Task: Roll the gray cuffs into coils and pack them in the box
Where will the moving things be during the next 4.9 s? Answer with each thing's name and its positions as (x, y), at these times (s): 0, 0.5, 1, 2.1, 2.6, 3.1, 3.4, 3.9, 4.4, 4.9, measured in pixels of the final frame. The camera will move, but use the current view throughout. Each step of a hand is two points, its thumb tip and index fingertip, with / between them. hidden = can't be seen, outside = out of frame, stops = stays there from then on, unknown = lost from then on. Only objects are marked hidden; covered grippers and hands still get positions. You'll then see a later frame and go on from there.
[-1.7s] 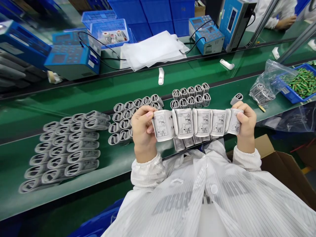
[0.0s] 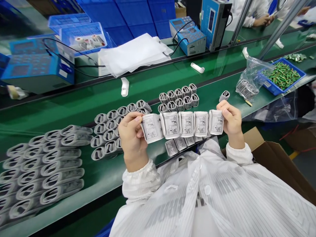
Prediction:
row of five gray cuffs: (186, 124) (186, 124) (187, 120) (189, 112) stops
row of five gray cuffs: (187, 142) (187, 142) (187, 142) (188, 128) stops
left hand: (142, 116)/(140, 117) (142, 115)/(142, 117) (165, 129)/(166, 129) (172, 142)/(163, 124) (170, 142)/(160, 121) (172, 142)/(164, 124) (173, 142)/(159, 136) (173, 142)/(160, 122) stops
right hand: (223, 108)/(221, 118) (224, 107)/(220, 118) (205, 116)/(205, 114) (211, 118)/(216, 117) (215, 118)/(220, 117) (217, 118)/(222, 117) stops

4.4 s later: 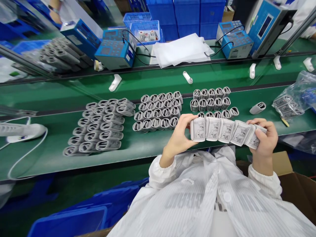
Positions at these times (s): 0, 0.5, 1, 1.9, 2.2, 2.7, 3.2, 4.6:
row of five gray cuffs: (226, 130) (226, 131) (227, 131) (226, 131) (225, 132) (224, 131) (224, 131) (214, 122)
batch of coiled gray cuffs: (211, 100) (211, 100) (211, 100) (211, 100) (211, 100) (211, 100) (211, 100) (212, 109)
left hand: (203, 138)/(199, 117) (202, 138)/(197, 118) (201, 137)/(196, 117) (198, 138)/(188, 117) (197, 137)/(188, 117) (198, 136)/(189, 117) (198, 136)/(190, 116) (210, 137)/(208, 128)
right hand: (254, 129)/(259, 130) (256, 129)/(260, 130) (256, 129)/(259, 130) (257, 129)/(259, 130) (257, 129)/(259, 131) (257, 129)/(258, 131) (272, 127)/(257, 131) (221, 111)/(218, 101)

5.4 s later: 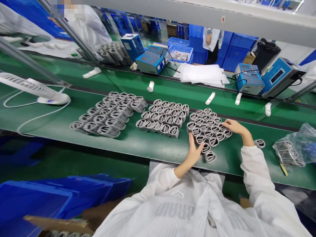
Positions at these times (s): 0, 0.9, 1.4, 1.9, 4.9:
batch of coiled gray cuffs: (208, 129) (190, 114) (167, 111) (159, 112) (159, 112)
left hand: (203, 142)/(192, 131) (181, 126)/(164, 120) (161, 123)/(142, 123) (155, 134)/(136, 132) (232, 172)/(238, 168)
right hand: (220, 124)/(222, 124) (199, 103)/(192, 91) (170, 94)/(165, 94) (182, 87)/(181, 91) outside

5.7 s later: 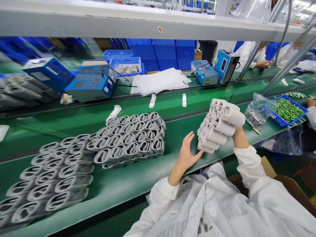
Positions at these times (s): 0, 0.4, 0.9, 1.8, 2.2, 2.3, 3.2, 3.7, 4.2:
batch of coiled gray cuffs: (229, 150) (205, 133) (197, 130) (196, 138) (196, 137) (197, 137) (203, 152) stops
row of five gray cuffs: hidden hidden (199, 116) (199, 116) (199, 116) (199, 116) (209, 123) (214, 129) (215, 130)
row of five gray cuffs: hidden hidden (199, 123) (198, 125) (196, 129) (196, 129) hidden hidden hidden
left hand: (201, 149)/(194, 134) (190, 142)/(180, 136) (181, 140)/(179, 137) (201, 157)/(203, 146) (203, 152)/(201, 141) (199, 137)/(194, 128) (187, 130)/(168, 113) (186, 142)/(167, 119) (192, 146)/(167, 118)

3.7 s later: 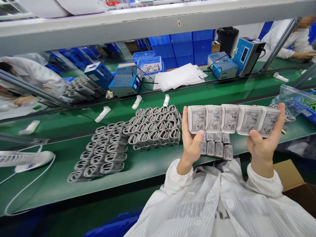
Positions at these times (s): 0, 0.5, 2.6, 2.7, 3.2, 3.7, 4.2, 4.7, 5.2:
row of five gray cuffs: (230, 118) (230, 120) (230, 120) (231, 120) (230, 121) (230, 119) (231, 118) (227, 118) (212, 111)
left hand: (201, 132)/(184, 109) (207, 135)/(184, 108) (212, 134)/(185, 108) (212, 133)/(185, 108) (211, 133)/(185, 108) (209, 130)/(185, 107) (212, 127)/(191, 106) (209, 121)/(193, 105) (199, 115)/(193, 108)
right hand: (247, 130)/(281, 104) (250, 131)/(283, 105) (243, 135)/(282, 109) (244, 135)/(282, 109) (246, 135)/(280, 109) (242, 139)/(281, 109) (241, 134)/(279, 108) (250, 127)/(267, 107) (224, 116)/(228, 107)

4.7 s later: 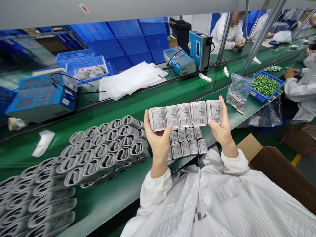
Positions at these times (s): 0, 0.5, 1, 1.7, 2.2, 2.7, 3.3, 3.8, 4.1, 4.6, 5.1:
row of five gray cuffs: (185, 115) (178, 109) hidden hidden hidden hidden hidden hidden hidden hidden hidden
row of five gray cuffs: hidden (181, 123) (185, 112) (191, 114) (189, 114) (188, 116) stops
left hand: (170, 123)/(147, 109) (166, 117)/(157, 111) (165, 114)/(155, 105) (146, 127)/(143, 104) (149, 129)/(143, 105) (170, 130)/(144, 108) stops
right hand: (209, 118)/(219, 96) (192, 111)/(195, 101) (202, 111)/(205, 99) (213, 112)/(218, 98) (214, 113)/(219, 98) (216, 116)/(221, 99) (214, 116)/(219, 99) (213, 117)/(219, 100) (214, 117)/(219, 99) (224, 114)/(218, 98) (222, 114)/(217, 99)

